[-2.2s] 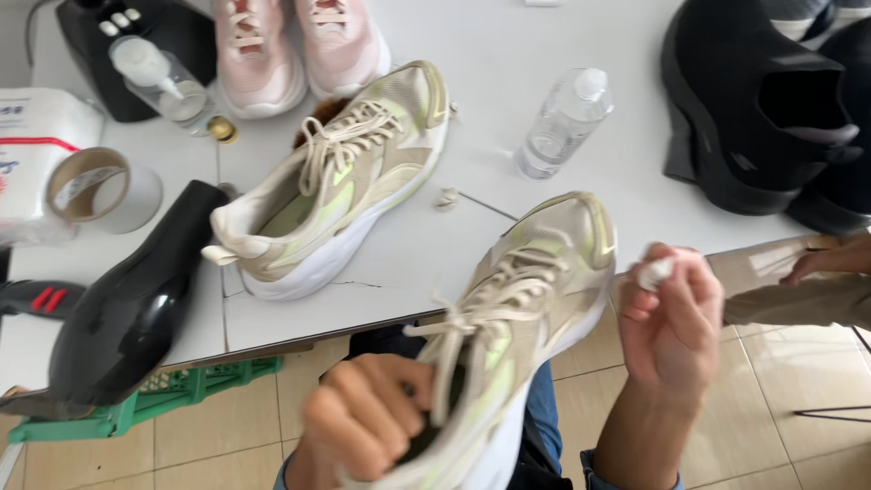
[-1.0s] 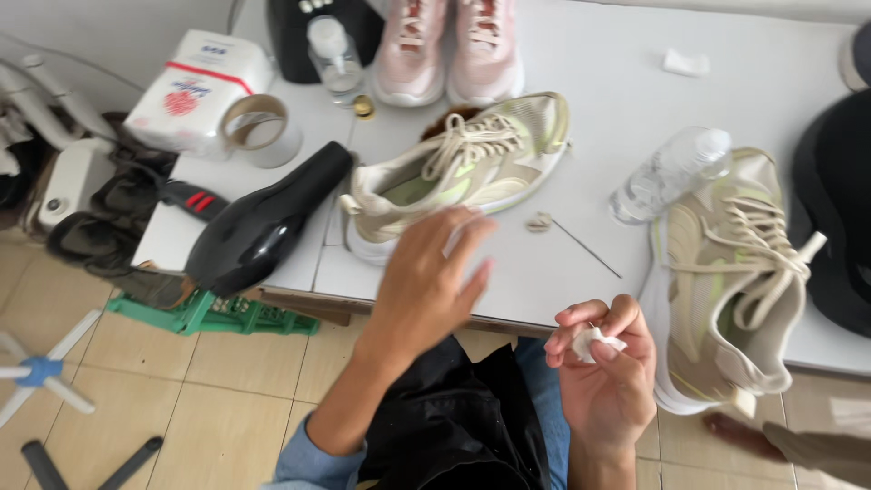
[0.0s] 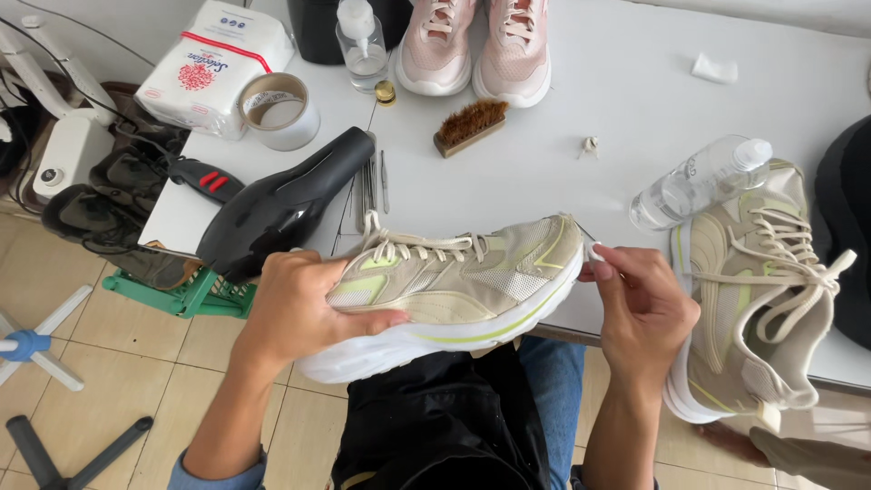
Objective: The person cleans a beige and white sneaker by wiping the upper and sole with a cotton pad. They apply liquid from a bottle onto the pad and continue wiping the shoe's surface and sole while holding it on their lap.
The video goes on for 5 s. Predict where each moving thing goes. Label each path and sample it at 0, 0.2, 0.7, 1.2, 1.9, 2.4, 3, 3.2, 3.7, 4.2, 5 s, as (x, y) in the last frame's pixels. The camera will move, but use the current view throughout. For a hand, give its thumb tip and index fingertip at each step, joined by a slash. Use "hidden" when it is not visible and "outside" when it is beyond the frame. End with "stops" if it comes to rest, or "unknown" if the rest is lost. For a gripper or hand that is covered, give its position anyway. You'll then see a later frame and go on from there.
beige and white sneaker: (442, 293) (443, 289) (451, 291) (457, 284) (460, 278) (464, 270) (459, 261) (461, 256) (461, 261) (466, 265) (453, 274)
white cotton pad: (595, 252) (588, 243) (581, 260) (552, 299) (553, 292) (481, 324) (478, 319) (477, 317) (513, 290) (548, 263) (572, 187)
left hand: (403, 329)/(336, 303) (401, 328)/(330, 308) (412, 330)/(354, 305) (425, 326)/(348, 320) (435, 324)/(351, 320) (443, 323)/(384, 298) (440, 308)/(401, 270) (441, 306)/(385, 305) (443, 312)/(380, 319) (441, 315)/(394, 291) (425, 326)/(386, 286)
right hand: (600, 260)/(601, 251) (598, 246)/(598, 241) (592, 254)/(583, 258) (561, 292)/(560, 299) (559, 290)/(562, 288) (487, 316)/(481, 329) (445, 341)/(440, 349) (484, 306)/(485, 314) (485, 309)/(492, 322) (556, 263)/(558, 261) (583, 187)/(577, 186)

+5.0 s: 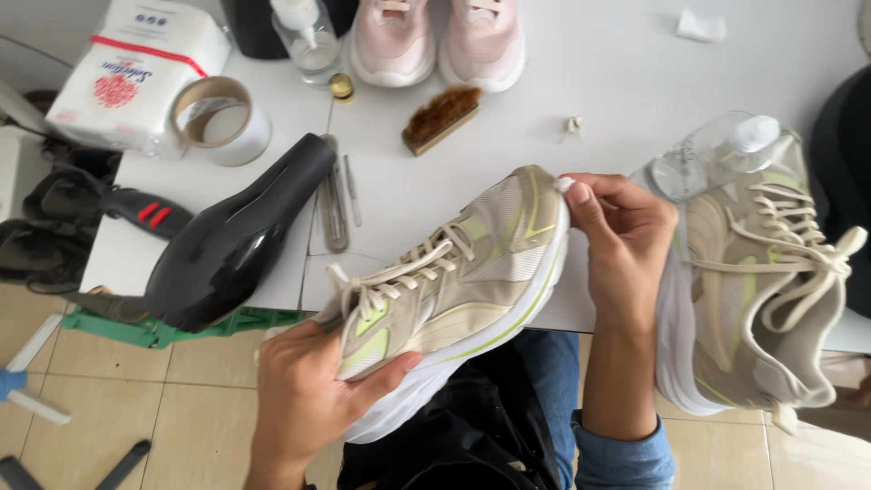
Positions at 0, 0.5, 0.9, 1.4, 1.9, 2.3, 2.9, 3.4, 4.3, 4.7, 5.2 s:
beige and white sneaker: (442, 297) (441, 296) (447, 294) (442, 283) (436, 282) (440, 271) (442, 244) (448, 245) (451, 243) (446, 247) (438, 253)
white cotton pad: (562, 185) (563, 225) (560, 267) (525, 290) (506, 293) (494, 289) (453, 366) (450, 374) (489, 308) (457, 394) (458, 338)
left hand: (418, 356)/(370, 316) (406, 342)/(321, 355) (408, 340)/(304, 349) (411, 334)/(305, 348) (407, 326)/(304, 348) (420, 339)/(389, 342) (428, 336)/(406, 334) (437, 335)/(413, 332) (446, 336)/(419, 339) (435, 337)/(412, 299) (408, 333)/(369, 358)
right hand: (575, 185)/(567, 183) (574, 235)/(565, 222) (568, 268)/(561, 266) (537, 281)/(534, 282) (519, 285)/(513, 294) (499, 299)/(497, 287) (461, 373)/(461, 350) (465, 378)/(459, 358) (499, 311)/(499, 298) (475, 400)/(468, 385) (467, 349)/(461, 334)

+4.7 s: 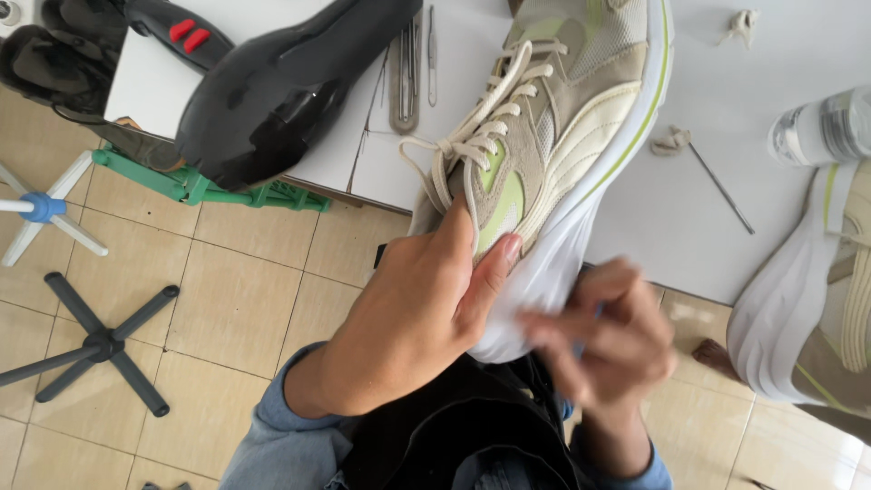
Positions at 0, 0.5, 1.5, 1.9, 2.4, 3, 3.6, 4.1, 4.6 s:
beige and white sneaker: (555, 143) (537, 150) (518, 147) (525, 141) (522, 150) (539, 183) (559, 182) (557, 208) (587, 292)
white cotton pad: (517, 320) (535, 260) (539, 238) (496, 335) (490, 342) (555, 255) (532, 316) (551, 326) (630, 334)
left hand: (515, 252)/(491, 202) (479, 241)/(425, 259) (452, 217)/(445, 199) (460, 220)/(432, 234) (460, 220)/(402, 247) (481, 379)/(441, 289) (506, 330)/(509, 284) (559, 329)/(540, 304) (611, 359)/(522, 352)
right hand: (538, 331)/(531, 313) (546, 274)/(538, 255) (551, 238)/(544, 232) (510, 346)/(507, 329) (500, 350)/(499, 336) (571, 259)/(562, 244) (534, 316)/(537, 317) (561, 333)/(560, 316) (636, 337)/(634, 346)

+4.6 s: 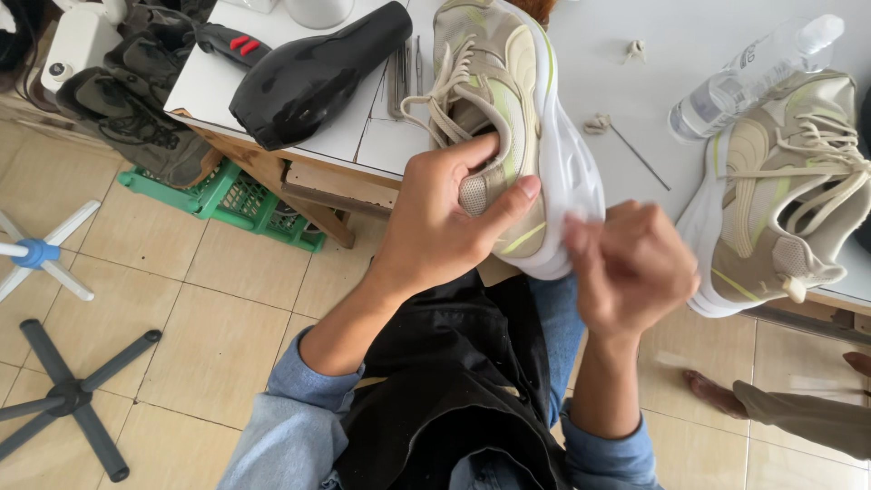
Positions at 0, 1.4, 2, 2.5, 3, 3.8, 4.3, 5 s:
beige and white sneaker: (517, 136) (464, 149) (489, 141) (651, 187) (591, 324) (488, 391) (480, 374) (493, 373)
white cotton pad: (568, 225) (507, 268) (561, 194) (758, 186) (695, 288) (544, 343) (539, 350) (536, 360)
left hand: (537, 178)/(483, 203) (437, 240)/(435, 228) (476, 180)/(474, 172) (628, 257)/(562, 191) (630, 366)/(568, 336) (539, 327)/(507, 351) stops
right hand: (570, 221)/(573, 240) (518, 272)/(509, 269) (578, 198)/(562, 206) (789, 186)/(762, 177) (710, 294)/(709, 268) (546, 345)/(549, 339) (543, 349)/(543, 348) (536, 360)/(538, 360)

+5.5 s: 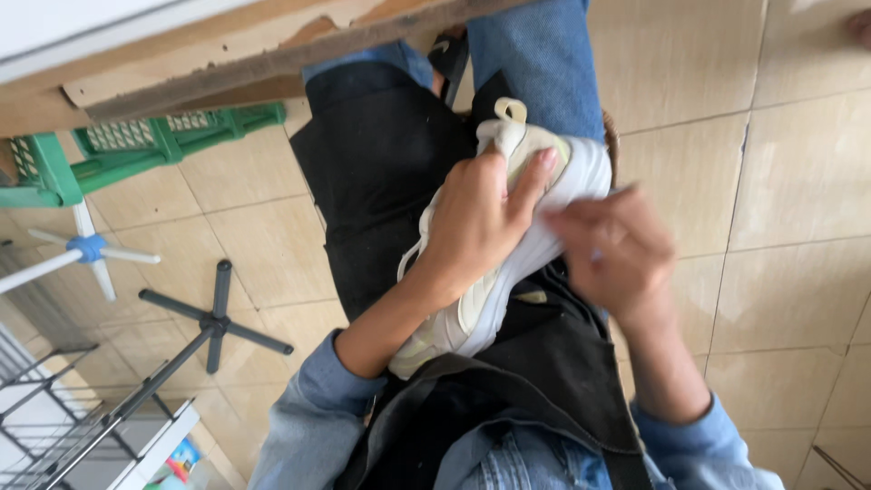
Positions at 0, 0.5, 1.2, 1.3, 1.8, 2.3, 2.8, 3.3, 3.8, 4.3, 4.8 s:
white cotton pad: (567, 200) (574, 191) (595, 173) (592, 163) (570, 146) (593, 164) (558, 233) (602, 176) (591, 148) (594, 147) (596, 166)
left hand: (557, 157)/(511, 197) (568, 172)/(518, 215) (564, 178)/(513, 219) (565, 177)/(518, 211) (566, 173)/(511, 216) (546, 165)/(501, 212) (554, 157)/(505, 205) (550, 162)/(509, 204) (559, 155)/(524, 195) (548, 155)/(521, 185) (542, 145)/(516, 180)
right hand: (555, 214)/(550, 219) (590, 183)/(579, 192) (602, 185)/(596, 172) (598, 166)/(593, 156) (576, 142)/(572, 148) (598, 166)/(597, 165) (565, 229)/(556, 231) (599, 176)/(601, 174) (599, 145)/(591, 142) (598, 148)/(593, 146) (597, 169)/(596, 163)

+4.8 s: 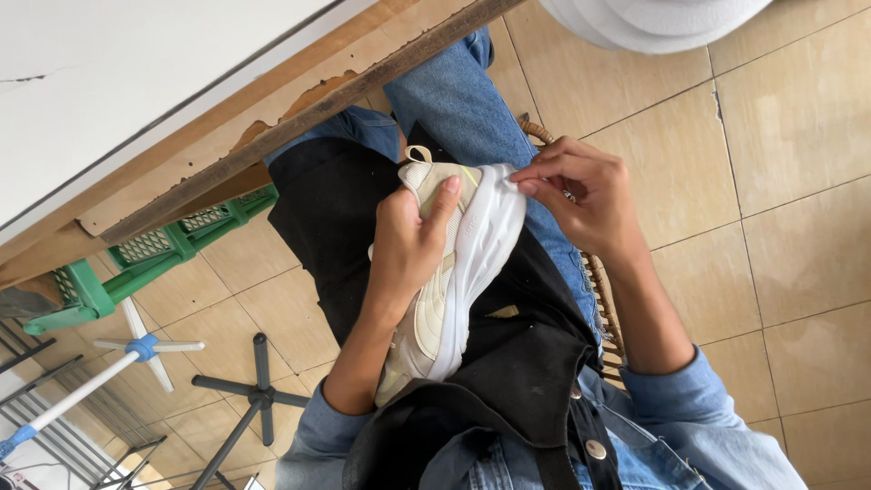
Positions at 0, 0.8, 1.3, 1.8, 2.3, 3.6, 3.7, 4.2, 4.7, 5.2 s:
beige and white sneaker: (446, 272) (435, 275) (405, 176) stops
white cotton pad: (513, 182) (463, 290) (532, 250) (453, 247) outside hidden hidden hidden hidden hidden
left hand: (456, 177)/(452, 209) (442, 172)/(438, 213) (492, 265)/(473, 192) (444, 268)/(437, 261) outside unknown
right hand: (514, 184)/(513, 180) (461, 287)/(465, 288) (548, 246)/(544, 241) (492, 259)/(514, 241) outside unknown

